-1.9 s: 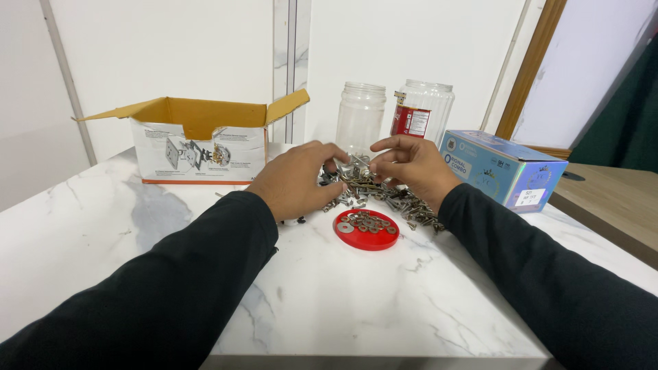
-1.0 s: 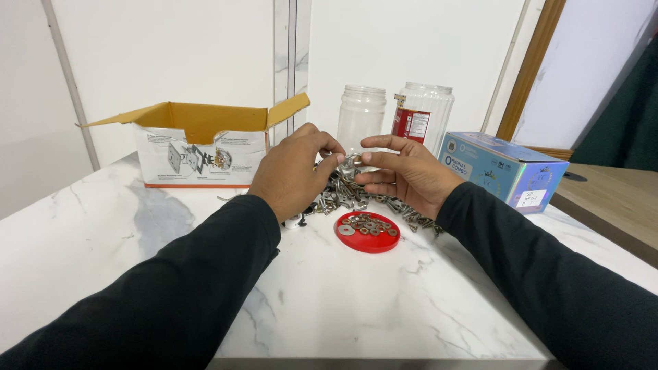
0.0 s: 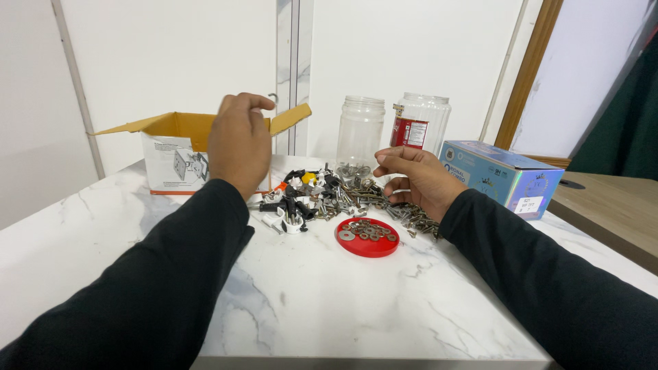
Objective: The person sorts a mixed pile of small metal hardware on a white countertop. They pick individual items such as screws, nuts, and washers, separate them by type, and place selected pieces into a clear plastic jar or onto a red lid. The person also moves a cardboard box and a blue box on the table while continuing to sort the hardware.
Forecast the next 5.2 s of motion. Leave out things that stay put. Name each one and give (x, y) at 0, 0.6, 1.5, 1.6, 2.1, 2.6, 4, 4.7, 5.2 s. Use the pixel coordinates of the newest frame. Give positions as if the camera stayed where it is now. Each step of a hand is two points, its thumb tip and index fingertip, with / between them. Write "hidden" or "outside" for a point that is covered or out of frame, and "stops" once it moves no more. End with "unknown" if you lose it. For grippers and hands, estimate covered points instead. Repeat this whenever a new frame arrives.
open white and yellow cardboard box: (200, 154) (200, 154) (200, 154) (200, 154) (223, 154) stops
left hand: (253, 110)/(267, 112) (272, 144)/(254, 130) (265, 111)/(270, 106) (238, 111)/(241, 107) (263, 140)/(250, 136) (256, 139)/(238, 141) (237, 124)/(237, 126) (225, 150)/(213, 148) (234, 140)/(220, 142)
right hand: (381, 159)/(377, 161) (381, 161)/(378, 161) (405, 154)/(401, 151) (402, 156)/(398, 154) (392, 166)/(386, 167) (392, 166)/(385, 167) (392, 169)/(386, 171) stops

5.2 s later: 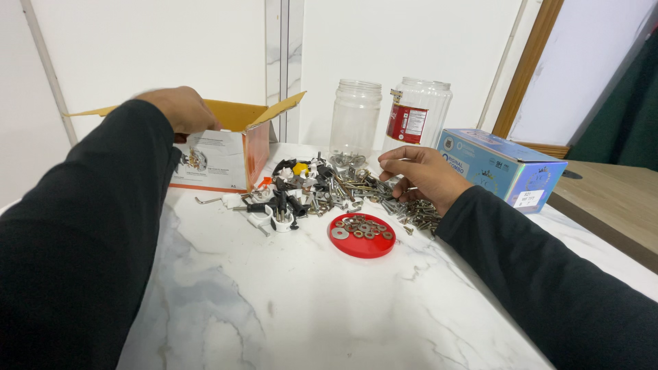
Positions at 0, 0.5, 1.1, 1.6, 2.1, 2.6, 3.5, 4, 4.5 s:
open white and yellow cardboard box: (208, 148) (203, 149) (182, 117) (188, 113) (183, 112) (186, 112) (199, 143) (201, 132) (204, 143)
left hand: (218, 128)/(203, 130) (226, 130)/(206, 123) (223, 169)/(237, 155) (221, 171)/(205, 129) (194, 152)/(207, 160) (199, 158)/(218, 158) (219, 126)/(223, 125) (197, 139)/(187, 142) (224, 121)/(215, 125)

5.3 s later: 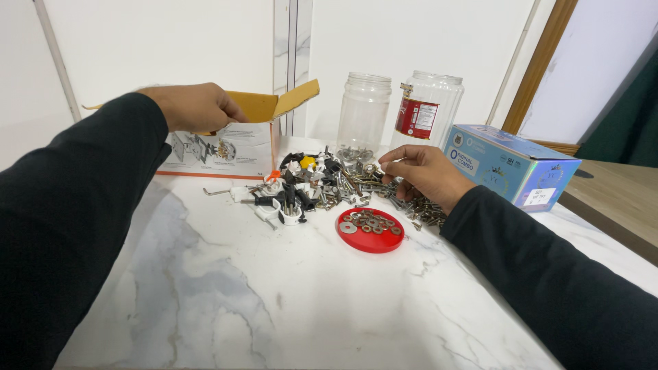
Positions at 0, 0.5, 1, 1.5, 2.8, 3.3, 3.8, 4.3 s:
silver screw hook: hidden hidden hidden hidden (261, 79) (271, 84) (274, 90) (255, 82)
brown rectangular magnetic catch: hidden hidden hidden hidden (253, 91) (265, 91) (268, 96) (258, 92)
left hand: (224, 126)/(242, 122) (225, 129)/(233, 130) (231, 134)/(231, 142) (236, 137)/(222, 144) (252, 79)/(252, 70) (260, 83)/(261, 64) (265, 89)/(266, 74) (248, 82)/(251, 73)
right hand: (386, 167)/(381, 167) (388, 168)/(383, 168) (387, 168)/(383, 168) (387, 168)/(383, 168) (269, 109)/(264, 85) (270, 102)/(272, 82) (275, 101)/(276, 90) (287, 94)/(282, 90)

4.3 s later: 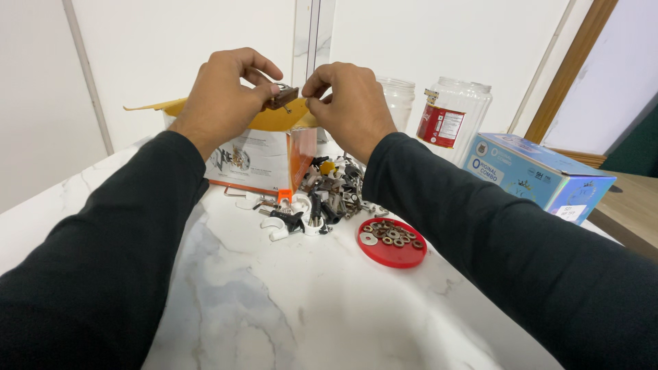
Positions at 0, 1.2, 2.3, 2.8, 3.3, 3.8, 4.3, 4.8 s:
open white and yellow cardboard box: (247, 150) (247, 150) (233, 141) (227, 142) (218, 138) stops
silver screw hook: (282, 87) (301, 66) (293, 75) (292, 111) (323, 93) (369, 124) (394, 95) (408, 50)
brown rectangular magnetic catch: (284, 98) (312, 59) hidden hidden hidden hidden hidden hidden
left hand: (274, 87)/(278, 79) (294, 77)/(296, 67) (289, 77)/(282, 86) (298, 130)/(285, 123) (330, 106)/(306, 103) (361, 141)/(352, 141) (388, 152)/(366, 79) (405, 144)/(389, 87)
right hand: (314, 102)/(308, 97) (302, 79)/(316, 67) (297, 103)/(306, 96) (312, 132)/(299, 109) (362, 107)/(355, 104) (372, 130)/(371, 129) (400, 101)/(399, 95) (409, 66)/(415, 47)

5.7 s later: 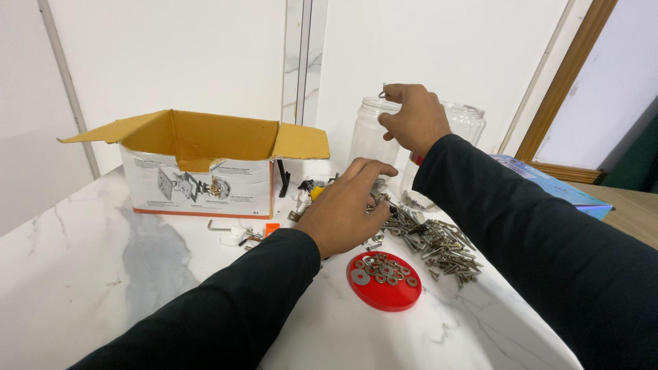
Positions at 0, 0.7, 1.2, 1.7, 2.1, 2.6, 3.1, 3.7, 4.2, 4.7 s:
open white and yellow cardboard box: (200, 166) (200, 166) (200, 166) (200, 166) (200, 166) (200, 166) (200, 166) (200, 166) (194, 174) (189, 180)
silver screw hook: (383, 92) (388, 106) hidden hidden hidden hidden hidden hidden hidden hidden
slender metal pin: hidden hidden hidden hidden (397, 212) (398, 194) (387, 195) hidden hidden hidden
left hand: (385, 208)/(392, 173) (380, 202)/(387, 176) (374, 215)/(378, 199) (362, 227)/(355, 220) (350, 210)/(350, 206) (358, 211)/(358, 199) (374, 207)/(379, 202) (294, 165)/(263, 164) (278, 180)/(261, 159) (335, 194)/(334, 172)
right hand: (388, 120)/(391, 91) (386, 114)/(393, 103) (380, 132)/(386, 116) (384, 225)/(378, 215) (385, 222)/(377, 214) (405, 193)/(398, 174) (395, 193)/(392, 173) (384, 215)/(382, 201) (383, 217)/(381, 206) (378, 230)/(370, 218)

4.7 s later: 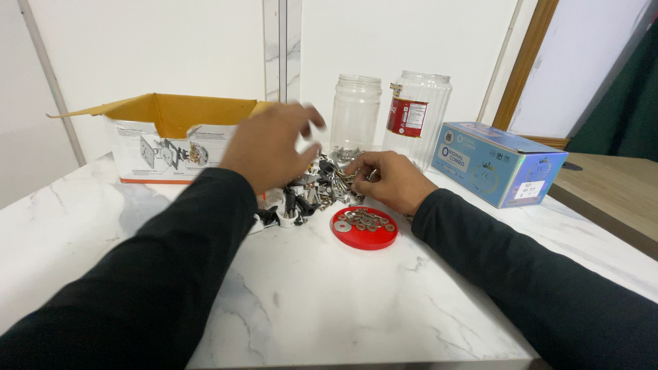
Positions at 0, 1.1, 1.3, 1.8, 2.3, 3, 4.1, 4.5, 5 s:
small silver fastener: hidden (351, 158) (348, 147) (279, 84) hidden hidden hidden hidden hidden
left hand: (315, 151)/(313, 132) (343, 178)/(341, 161) (341, 155)/(343, 147) (276, 98)/(278, 82) (261, 120)/(232, 131) (345, 180)/(327, 187) (310, 167)/(314, 172) (316, 150)/(319, 149) (334, 140)/(343, 136)
right hand: (357, 185)/(350, 177) (358, 160)/(355, 160) (358, 149)/(352, 151) (372, 150)/(368, 152) (366, 160)/(363, 160) (363, 166)/(363, 162) (360, 172)/(360, 169) (351, 178)/(351, 170) (349, 157)/(347, 149)

